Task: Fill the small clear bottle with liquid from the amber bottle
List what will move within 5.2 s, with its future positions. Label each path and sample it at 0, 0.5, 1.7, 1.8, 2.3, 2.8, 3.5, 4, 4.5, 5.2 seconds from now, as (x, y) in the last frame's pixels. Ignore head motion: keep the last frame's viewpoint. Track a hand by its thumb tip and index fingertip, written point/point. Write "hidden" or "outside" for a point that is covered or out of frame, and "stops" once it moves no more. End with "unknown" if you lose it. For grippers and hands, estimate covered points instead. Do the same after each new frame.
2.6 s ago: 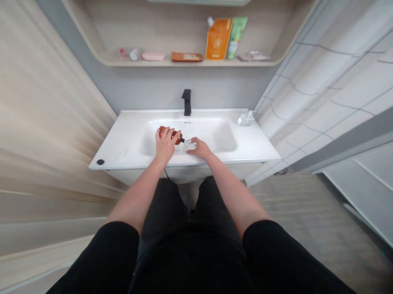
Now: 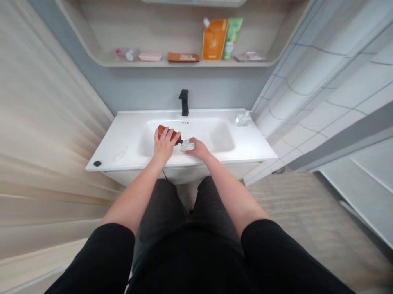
amber bottle: (169, 135) (170, 132) (179, 121) (180, 119) (181, 117) (182, 116) (163, 142) (159, 141) (159, 141) (180, 149)
small clear square bottle: (188, 145) (189, 145) (193, 143) (193, 142) (194, 142) (194, 141) (209, 138) (219, 135) (248, 139) (251, 141)
left hand: (174, 142)/(180, 134) (174, 140)/(181, 133) (183, 130)/(190, 127) (183, 130)/(191, 127) (186, 131)/(195, 128) (185, 131)/(194, 129) (169, 144)/(160, 135) (165, 143)/(153, 134) (165, 144)/(154, 136) (187, 154)/(177, 141)

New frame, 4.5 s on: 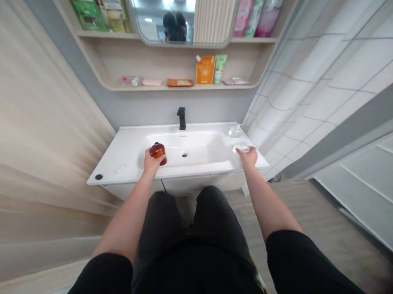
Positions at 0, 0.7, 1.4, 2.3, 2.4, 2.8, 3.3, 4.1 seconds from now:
amber bottle: (159, 154) (179, 161) (201, 162) (186, 180) (186, 181) (187, 182) (187, 185) (184, 184)
black bottle cap: (99, 176) (99, 176) (99, 176) (171, 173) (171, 175) (173, 176) (172, 181) (171, 173)
left hand: (165, 156)/(154, 149) (186, 164)/(177, 153) (104, 176)/(97, 170) (177, 173)/(172, 171) (177, 171)/(170, 174) (175, 178)/(176, 173) (174, 185)/(180, 176) (178, 182)/(174, 170)
right hand: (236, 149)/(247, 147) (184, 175)/(189, 152) (194, 171)/(202, 155) (188, 187)/(186, 166) (188, 186)/(186, 166) (189, 186)/(187, 167) (190, 189)/(185, 170) (179, 192)/(181, 169)

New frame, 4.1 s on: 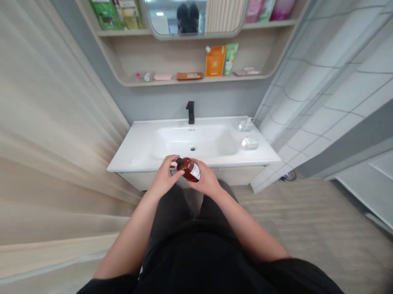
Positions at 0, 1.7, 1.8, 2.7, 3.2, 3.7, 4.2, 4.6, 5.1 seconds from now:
amber bottle: (190, 169) (122, 147) stops
small clear square bottle: (249, 144) (252, 141) (251, 142) (195, 175) (196, 178) (197, 180) (198, 179) (200, 178) (201, 178)
black bottle cap: (179, 161) (113, 138) stops
white pump top: (134, 158) (135, 157) (136, 157) (177, 162) (191, 168) (192, 171) (195, 170) (198, 169) (201, 170)
left hand: (185, 170)/(182, 160) (139, 159)/(132, 156) (141, 158)/(135, 156) (185, 159)/(181, 160) (194, 171)/(197, 162) (196, 175)/(196, 168) (197, 173)/(202, 163) (198, 173)/(203, 161) (197, 170)/(208, 160)
right hand: (186, 181)/(188, 159) (244, 144)/(260, 139) (244, 145)/(258, 140) (193, 184)/(195, 168) (192, 186)/(195, 169) (192, 188)/(195, 171) (193, 187)/(196, 168) (195, 187)/(198, 166) (196, 185)/(200, 166)

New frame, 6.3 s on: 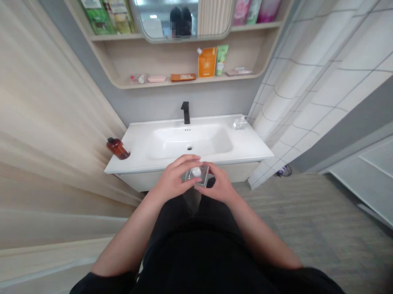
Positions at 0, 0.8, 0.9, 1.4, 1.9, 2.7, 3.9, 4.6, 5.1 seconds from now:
amber bottle: (119, 149) (119, 149) (119, 149) (119, 149) (119, 149) (119, 149) (119, 149) (183, 154) (251, 142)
small clear square bottle: (198, 176) (197, 177) (197, 177) (197, 176) (198, 174) (204, 169) (245, 131) stops
black bottle cap: (110, 140) (110, 140) (110, 140) (110, 140) (110, 140) (110, 140) (110, 140) (179, 143) (258, 134)
white pump top: (196, 171) (195, 172) (196, 172) (195, 169) (196, 167) (203, 162) (250, 126) stops
left hand: (201, 179)/(205, 164) (197, 178)/(194, 155) (195, 178)/(195, 152) (198, 176)/(188, 155) (198, 173)/(188, 154) (197, 167)/(195, 157) (150, 148)/(141, 142) (186, 157)/(174, 144) (169, 150)/(166, 146)
right hand: (195, 186)/(198, 165) (194, 189)/(195, 167) (195, 189)/(195, 168) (193, 185)/(198, 166) (192, 181)/(199, 164) (199, 173)/(206, 162) (243, 148)/(251, 142) (205, 179)/(208, 161) (241, 147)/(253, 142)

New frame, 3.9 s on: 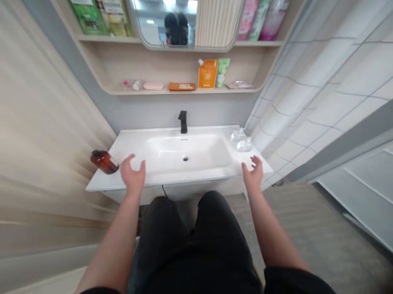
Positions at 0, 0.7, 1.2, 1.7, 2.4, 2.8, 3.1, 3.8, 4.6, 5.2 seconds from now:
amber bottle: (105, 163) (181, 173) (252, 157) (255, 153) stops
small clear square bottle: (244, 145) (244, 145) (244, 145) (244, 145) (244, 145) (244, 145) (244, 145) (241, 143) (196, 186) (196, 191)
black bottle cap: (95, 154) (178, 161) (259, 150) (262, 146) stops
white pump top: (249, 140) (249, 140) (249, 140) (249, 140) (249, 140) (249, 140) (249, 140) (246, 136) (199, 173) (199, 182)
left hand: (142, 161)/(132, 155) (184, 176)/(171, 160) (164, 163)/(160, 158) (162, 164)/(158, 163) (160, 167)/(159, 169) (159, 167)/(159, 169) (158, 167)/(159, 170) (158, 168)/(159, 170) (196, 197)/(194, 172) (194, 205)/(188, 179)
right hand: (243, 163)/(251, 157) (206, 201)/(209, 180) (241, 162)/(253, 157) (248, 158)/(262, 154) (206, 164)/(205, 163) (218, 163)/(216, 163) (240, 163)/(239, 162) (235, 133)/(243, 135) (198, 178)/(198, 178) (193, 204)/(196, 176)

